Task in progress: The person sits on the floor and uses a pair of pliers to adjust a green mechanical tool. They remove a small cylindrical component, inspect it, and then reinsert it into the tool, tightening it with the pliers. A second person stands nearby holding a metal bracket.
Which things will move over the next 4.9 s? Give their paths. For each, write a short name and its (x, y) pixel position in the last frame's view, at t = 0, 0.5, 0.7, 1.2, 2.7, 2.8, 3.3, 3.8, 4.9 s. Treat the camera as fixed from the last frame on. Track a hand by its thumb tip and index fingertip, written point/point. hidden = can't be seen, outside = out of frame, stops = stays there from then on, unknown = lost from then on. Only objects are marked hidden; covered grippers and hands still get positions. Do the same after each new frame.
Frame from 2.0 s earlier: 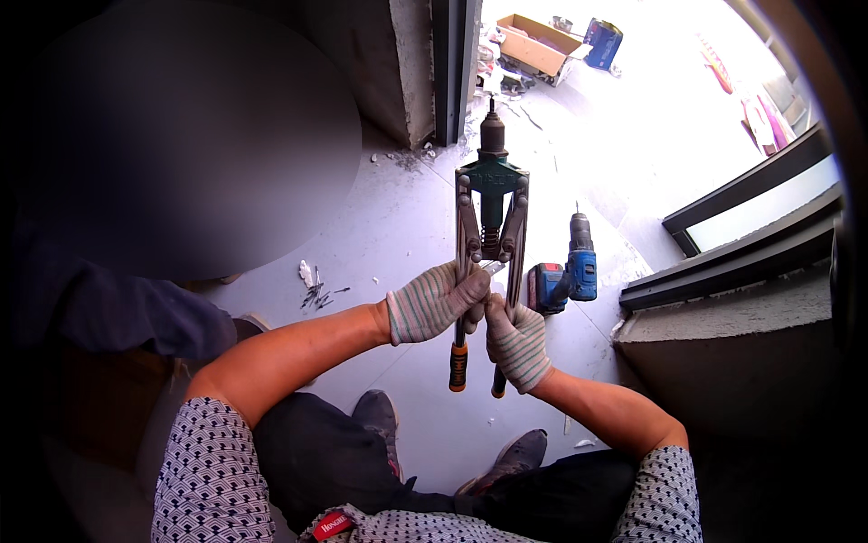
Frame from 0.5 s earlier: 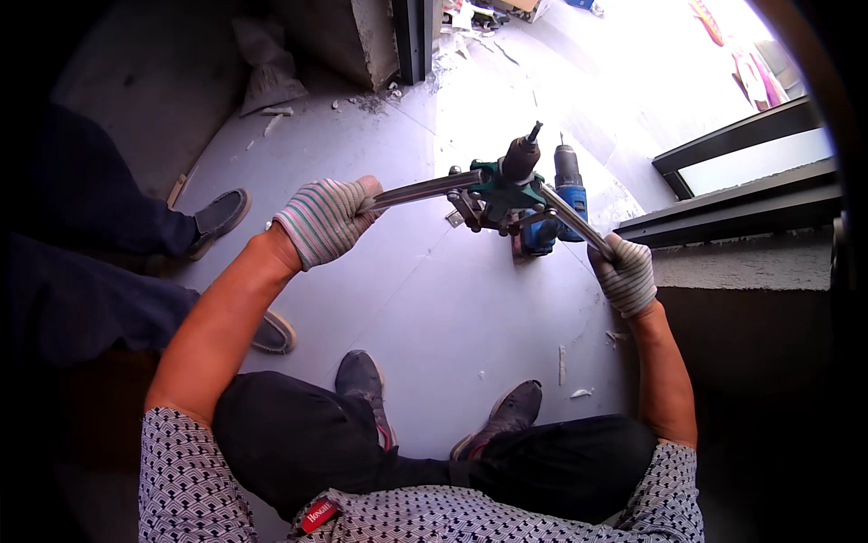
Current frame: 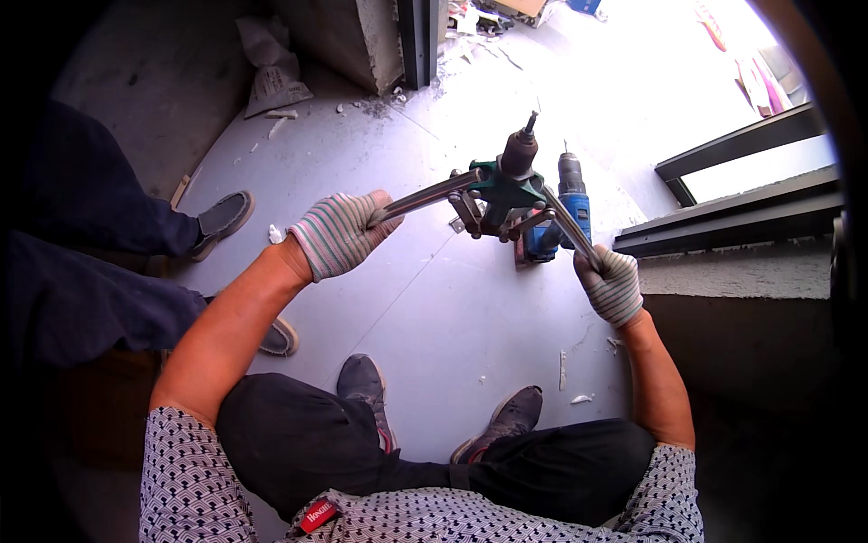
green long-handled rivet gun: (505, 200) (501, 210) (543, 266) (629, 369) (562, 203) (561, 191) (530, 198) (573, 257) (575, 130)
left hand: (401, 217)/(379, 219) (404, 228)/(375, 229) (451, 273)/(424, 267) (587, 348)/(563, 338) (434, 225)/(395, 228) (436, 222)/(395, 227) (406, 209)/(376, 211) (463, 247)/(440, 238) (506, 184)/(477, 200)
right hand: (579, 258)/(588, 270) (570, 276)/(583, 289) (586, 332)/(596, 348) (617, 432)/(611, 450) (635, 300)/(642, 319) (629, 294)/(636, 313) (608, 280)/(623, 299) (615, 338)/(625, 353) (568, 238)/(565, 272)

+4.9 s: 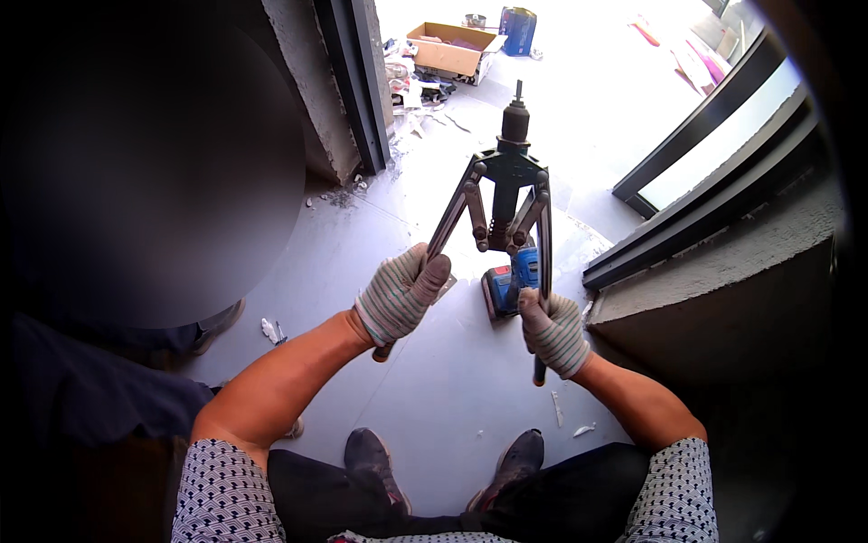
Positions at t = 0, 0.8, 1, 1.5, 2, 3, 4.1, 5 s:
green long-handled rivet gun: (507, 194) (463, 206) (456, 222) (446, 285) (428, 286) (417, 302) (417, 304) (442, 282)
left hand: (450, 263)/(432, 279) (429, 284)/(426, 306) (412, 294)/(403, 315) (376, 325)/(358, 330) (440, 352)/(431, 373) (434, 366)/(426, 378) (433, 368)/(424, 379) (386, 326)/(394, 320)
right hand: (523, 293)/(527, 324) (435, 304)/(440, 339) (451, 314)/(461, 345) (517, 337)/(535, 347) (452, 360)/(467, 377) (447, 371)/(465, 387) (448, 373)/(465, 388) (497, 341)/(508, 349)

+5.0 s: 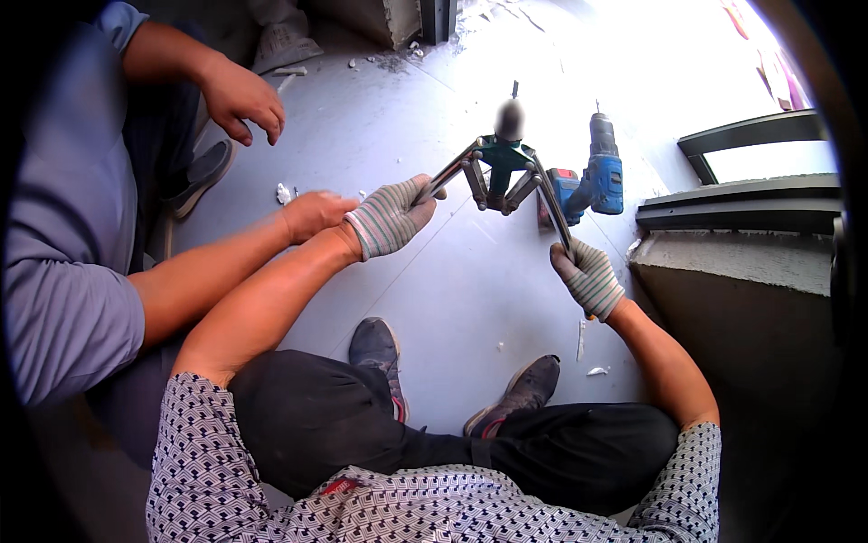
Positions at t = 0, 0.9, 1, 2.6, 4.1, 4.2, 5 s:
green long-handled rivet gun: (500, 170) (468, 134) (462, 128) (203, 63) stops
left hand: (431, 204)/(442, 199) (385, 175)/(397, 168) (388, 167)/(408, 168) (364, 186)/(347, 184) (425, 290)/(407, 296) (430, 294)/(410, 298) (498, 392)/(459, 383)
right hand: (552, 250)/(559, 262) (514, 245)/(521, 255) (499, 247)/(506, 259) (492, 267)/(496, 269) (706, 250)/(712, 254) (705, 251)/(710, 255) (697, 258)/(703, 262)

